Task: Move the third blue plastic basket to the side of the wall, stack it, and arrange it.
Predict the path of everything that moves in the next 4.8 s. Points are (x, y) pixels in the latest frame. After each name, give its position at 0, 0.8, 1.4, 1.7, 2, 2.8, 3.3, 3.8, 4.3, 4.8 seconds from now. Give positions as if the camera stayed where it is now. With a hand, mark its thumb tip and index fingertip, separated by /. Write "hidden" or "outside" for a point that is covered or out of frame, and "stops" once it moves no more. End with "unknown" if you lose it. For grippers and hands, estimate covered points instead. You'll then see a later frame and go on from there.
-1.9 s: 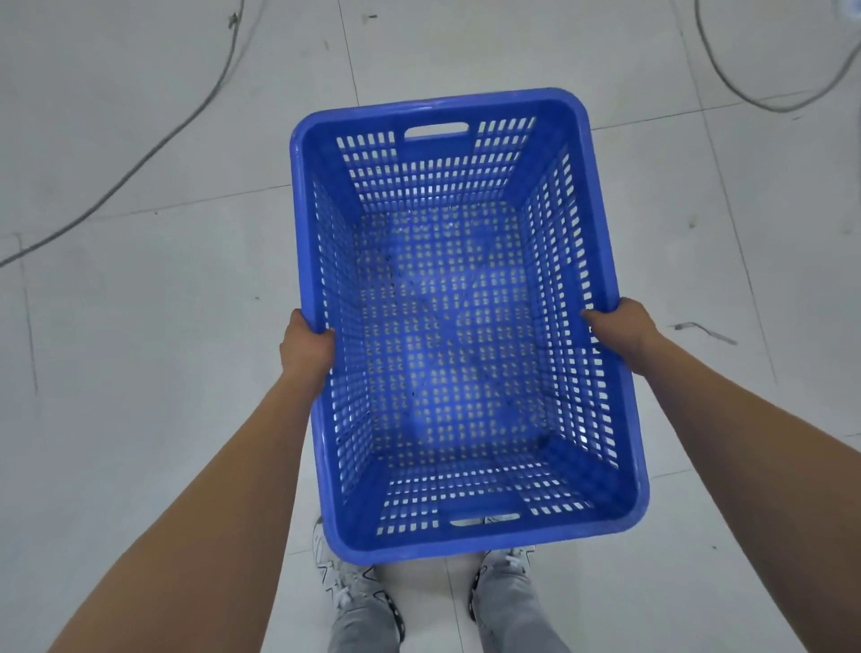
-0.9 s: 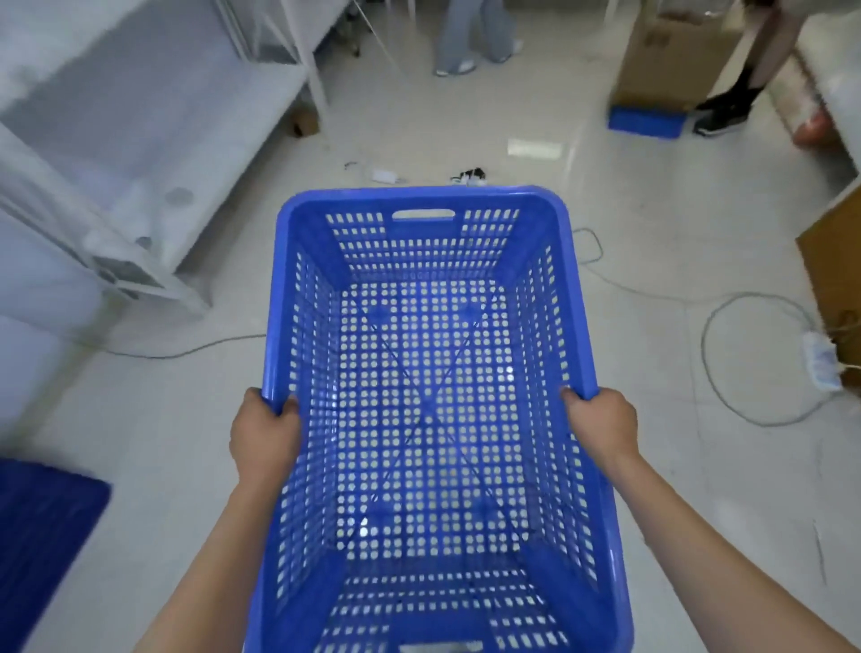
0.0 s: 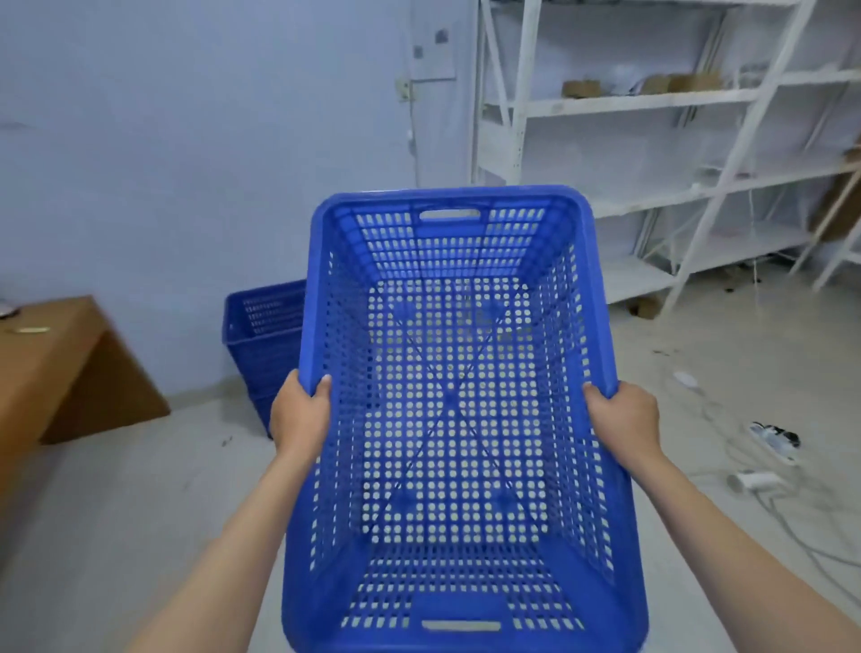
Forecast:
light blue plastic basket: (455, 408) (402, 300) (385, 267) (364, 264) (338, 260) (302, 268) (292, 273) (288, 263) (291, 272) (292, 271)
left hand: (325, 373)/(321, 387) (290, 280)/(284, 292) (310, 248)/(312, 260) (296, 246)/(298, 254) (272, 249)/(272, 256) (278, 270)/(277, 279) (287, 274)/(282, 281) (287, 263)/(289, 268) (269, 249)/(274, 256) (214, 266)/(199, 261)
right hand: (589, 385)/(591, 410) (508, 261)/(510, 279) (453, 225)/(458, 238) (417, 214)/(422, 223) (368, 201)/(379, 210) (300, 204)/(297, 201) (285, 216)/(279, 211) (328, 221)/(335, 208) (348, 234)/(358, 227) (346, 228)/(348, 228)

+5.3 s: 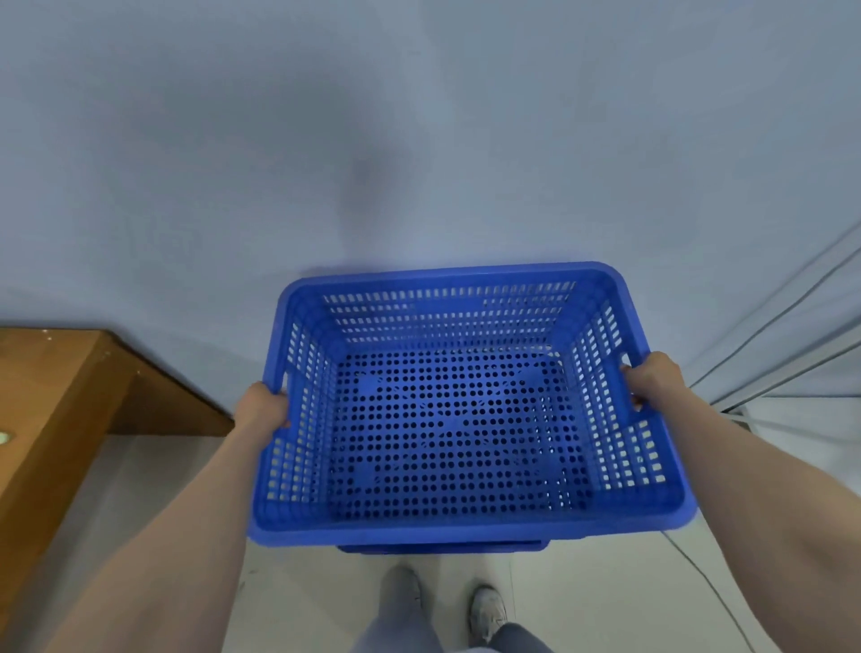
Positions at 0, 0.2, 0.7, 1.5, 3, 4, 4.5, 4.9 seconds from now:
left hand: (281, 395)/(278, 402) (277, 375)/(277, 386) (280, 387)/(272, 394) (378, 383)/(355, 357) (420, 613)/(403, 569) (428, 520)/(399, 506) (431, 565)/(418, 543) (425, 539)/(401, 523)
right hand: (625, 369)/(638, 381) (630, 364)/(642, 373) (620, 368)/(632, 380) (572, 353)/(588, 320) (519, 612)/(544, 572) (471, 522)/(513, 514) (458, 567)/(483, 546) (466, 535)/(496, 531)

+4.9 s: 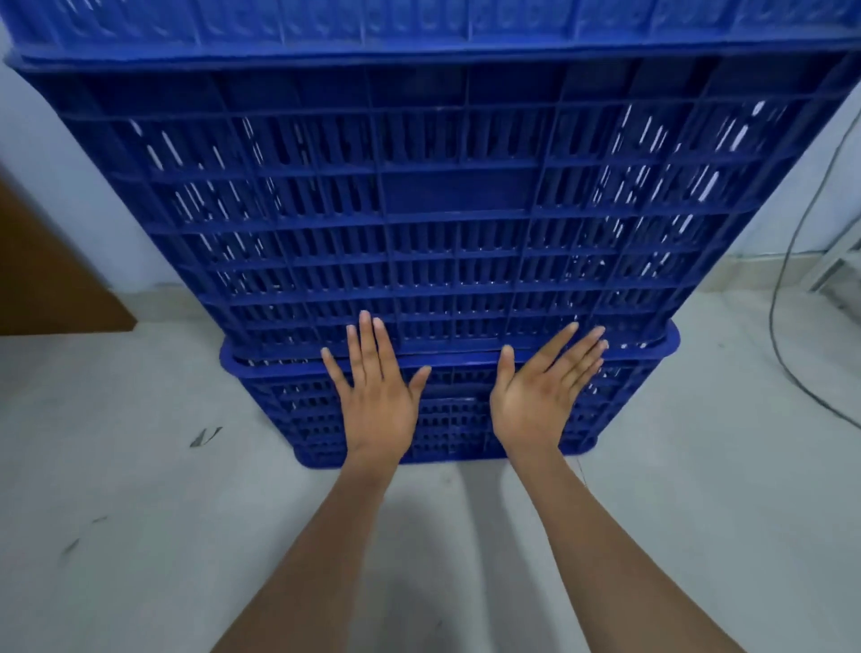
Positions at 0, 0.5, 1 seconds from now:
left hand: (421, 365)/(366, 323) (416, 355)/(372, 318) (435, 402)/(411, 354)
right hand: (508, 345)/(573, 331) (505, 340)/(568, 320) (507, 400)/(547, 351)

